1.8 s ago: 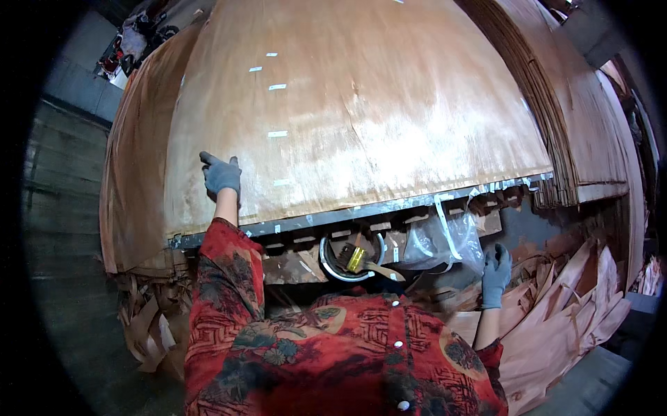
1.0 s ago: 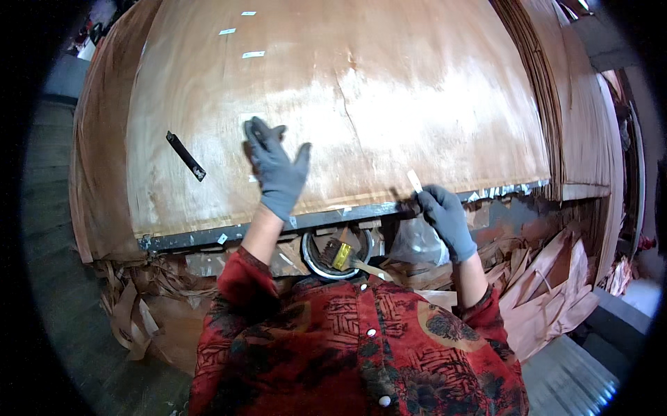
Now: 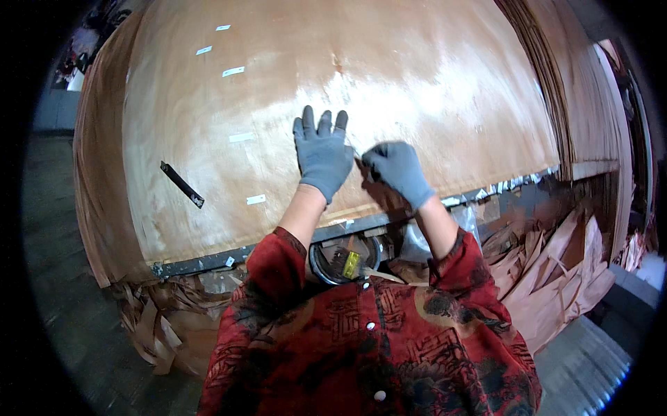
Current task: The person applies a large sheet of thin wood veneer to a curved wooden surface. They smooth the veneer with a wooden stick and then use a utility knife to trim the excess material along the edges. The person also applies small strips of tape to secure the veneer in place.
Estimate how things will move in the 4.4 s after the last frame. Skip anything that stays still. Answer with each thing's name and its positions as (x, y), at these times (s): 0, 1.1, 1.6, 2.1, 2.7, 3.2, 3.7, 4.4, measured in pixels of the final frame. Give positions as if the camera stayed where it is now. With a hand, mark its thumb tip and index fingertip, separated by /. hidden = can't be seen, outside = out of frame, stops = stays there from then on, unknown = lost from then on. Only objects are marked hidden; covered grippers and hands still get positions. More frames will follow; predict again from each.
black utility knife: (182, 184) (178, 178) (207, 169) (534, 268) (577, 251) (592, 150) (557, 76) (573, 105)
small white tape strip: (354, 152) (332, 123) stops
long thin wooden stick: hidden hidden hidden (573, 33) (573, 33) (573, 33) (575, 30) (596, 57)
left hand: (346, 144)/(343, 114) (199, 177)/(161, 186) (217, 184)/(181, 174) (518, 246)/(529, 211) (472, 158)/(477, 133) (477, 176)/(470, 143) (569, 179)/(567, 155) (542, 231)/(536, 222)
right hand: (368, 154)/(370, 157) (466, 207)/(468, 201) (472, 276)/(471, 268) (532, 265)/(527, 264) (572, 245)/(568, 239) (591, 142)/(586, 138) (556, 78)/(554, 80) (569, 103)/(568, 105)

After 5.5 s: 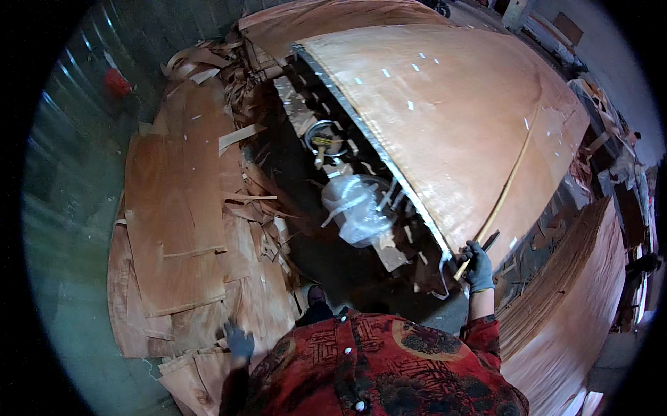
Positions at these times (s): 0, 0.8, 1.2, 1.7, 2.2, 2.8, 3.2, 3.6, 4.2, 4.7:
black utility knife: (487, 244) (446, 216) (397, 163) (391, 161) (394, 179) (388, 173) (368, 191) (372, 195) (447, 254) (506, 398)
long thin wooden stick: (513, 175) (489, 125) (450, 96) (450, 89) (456, 98) (385, 121) (364, 143) (371, 192) (380, 282) (447, 411)
large taped veneer sheet: (459, 114) (459, 114) (459, 114) (459, 114) (403, 52) (445, 71) (467, 117) (455, 114) (500, 178) (561, 297)
left hand: (252, 333)/(231, 316) (320, 94)/(315, 72) (334, 90)/(333, 69) (307, 56)/(298, 41) (316, 36)/(315, 39) (425, 99)/(434, 92) (420, 182)/(436, 182) (407, 130)/(427, 118) (370, 121)/(375, 107) (405, 330)/(408, 328)
right hand: (473, 241)/(469, 243) (439, 213)/(430, 210) (389, 164)/(382, 161) (381, 161)/(377, 161) (381, 175)/(376, 179) (369, 168)/(370, 170) (354, 184)/(349, 188) (362, 192)/(385, 190) (431, 238)/(422, 243) (502, 388)/(497, 390)

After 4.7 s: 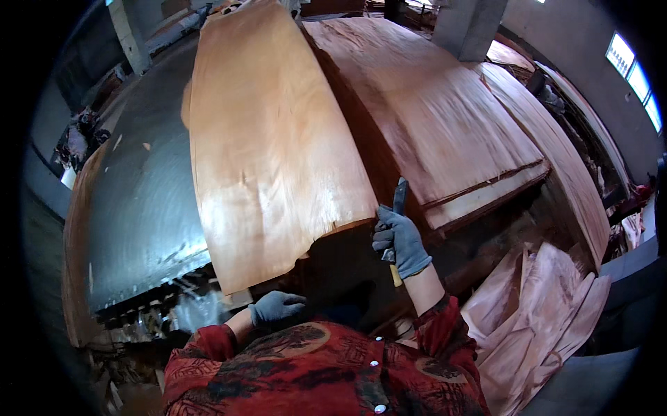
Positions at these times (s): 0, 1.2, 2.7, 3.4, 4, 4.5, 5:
black utility knife: (399, 200) (529, 136) (544, 142) (538, 152) (534, 160) (551, 168) (557, 148)
long thin wooden stick: (396, 276) (533, 168) hidden hidden hidden hidden hidden
large taped veneer sheet: (271, 140) (453, 78) (462, 126) (474, 149) (474, 148) (458, 120) (399, 121)
left hand: (299, 306)/(303, 300) (381, 144)/(375, 146) (450, 185)/(447, 184) (451, 193)/(449, 197) (456, 192)/(452, 202) (476, 188)/(464, 181) (484, 193)/(469, 185)
right hand: (380, 208)/(382, 214) (523, 138)/(527, 144) (542, 148)/(541, 144) (534, 156)/(533, 154) (531, 163)/(530, 162) (546, 167)/(547, 166) (553, 150)/(553, 148)

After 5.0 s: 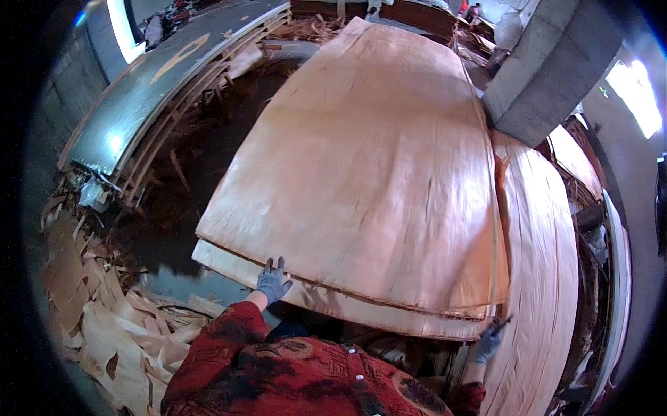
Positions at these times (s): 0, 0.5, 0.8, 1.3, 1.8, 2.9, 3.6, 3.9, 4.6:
black utility knife: (502, 324) (407, 235) (368, 179) (324, 164) (211, 142) (89, 144) (78, 138) (75, 140) (71, 153)
long thin wooden stick: hidden (386, 160) (343, 121) (311, 108) (202, 105) (86, 120) (78, 118) (74, 119) (77, 127)
left hand: (290, 284)/(278, 259) (197, 318)/(186, 307) (167, 327)/(160, 325) (180, 366)/(175, 368) (118, 285)/(118, 285) (75, 267)/(75, 268) (69, 256)/(70, 263) (62, 233)/(63, 237) (59, 173)/(60, 170)
right hand: (493, 323)/(498, 318) (391, 235)/(390, 235) (353, 186)/(351, 191) (314, 166)/(313, 175) (207, 148)/(206, 157) (89, 146)/(87, 149) (77, 143)/(78, 143) (75, 143)/(74, 146) (69, 157)/(70, 158)

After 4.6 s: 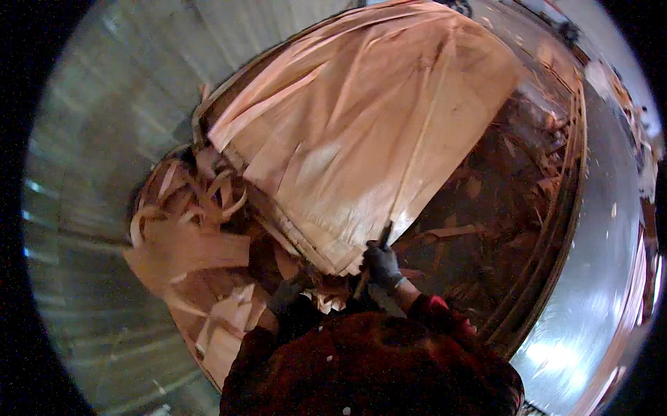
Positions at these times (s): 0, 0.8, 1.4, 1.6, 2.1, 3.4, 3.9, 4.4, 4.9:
black utility knife: (385, 236) (336, 246) (368, 257) (370, 257) (378, 259) (225, 165) (318, 167) (289, 140) (303, 146)
long thin wooden stick: (419, 146) (317, 149) (309, 147) (307, 136) (322, 121) hidden hidden hidden (251, 211)
large wrinkled, split veneer sheet: (365, 125) (365, 125) (339, 168) (333, 158) (360, 127) (266, 103) (276, 127) (259, 122) (269, 118)
left hand: (307, 287)/(309, 271) (270, 207)/(267, 214) (269, 213)/(268, 216) (269, 216)/(268, 217) (261, 217)/(261, 219) (274, 223)/(276, 221) (255, 193)/(254, 195) (252, 206)/(251, 199) (244, 199)/(249, 199)
right hand: (368, 246)/(366, 246) (320, 245)/(322, 243) (371, 254)/(367, 257) (373, 250)/(368, 253) (374, 253)/(375, 253) (231, 168)/(234, 164) (306, 169)/(312, 174) (275, 144)/(291, 141) (295, 145)/(296, 150)

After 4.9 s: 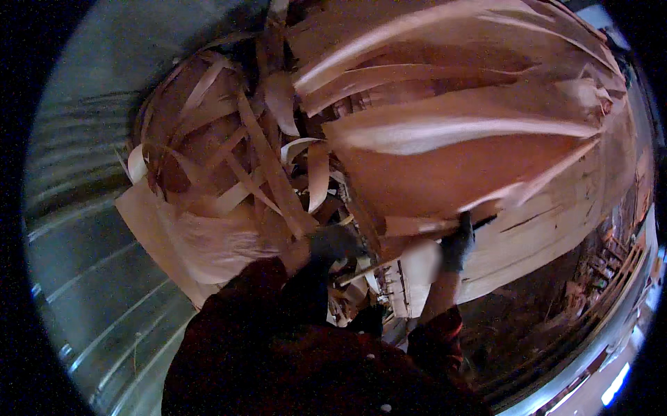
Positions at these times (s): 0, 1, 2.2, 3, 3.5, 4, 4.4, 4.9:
black utility knife: (480, 224) (521, 294) (503, 307) (494, 303) (500, 327) (502, 391) outside outside
long thin wooden stick: (365, 271) hidden (435, 350) (431, 346) (422, 388) hidden hidden hidden
large wrinkled, split veneer sheet: (453, 130) (529, 178) (481, 202) (498, 205) (559, 231) (594, 297) (597, 342) (570, 400)
left hand: (352, 239)/(356, 233) (383, 229)/(380, 203) (346, 144)/(324, 111) (431, 162)/(416, 139) (469, 301)/(471, 277) (477, 366)/(483, 348) (468, 388)/(475, 371) (464, 410)/(472, 393)
right hand: (471, 212)/(462, 210) (510, 288)/(507, 282) (493, 305)/(490, 304) (483, 303)/(484, 299) (492, 330)/(494, 330) (494, 397)/(493, 400) outside outside

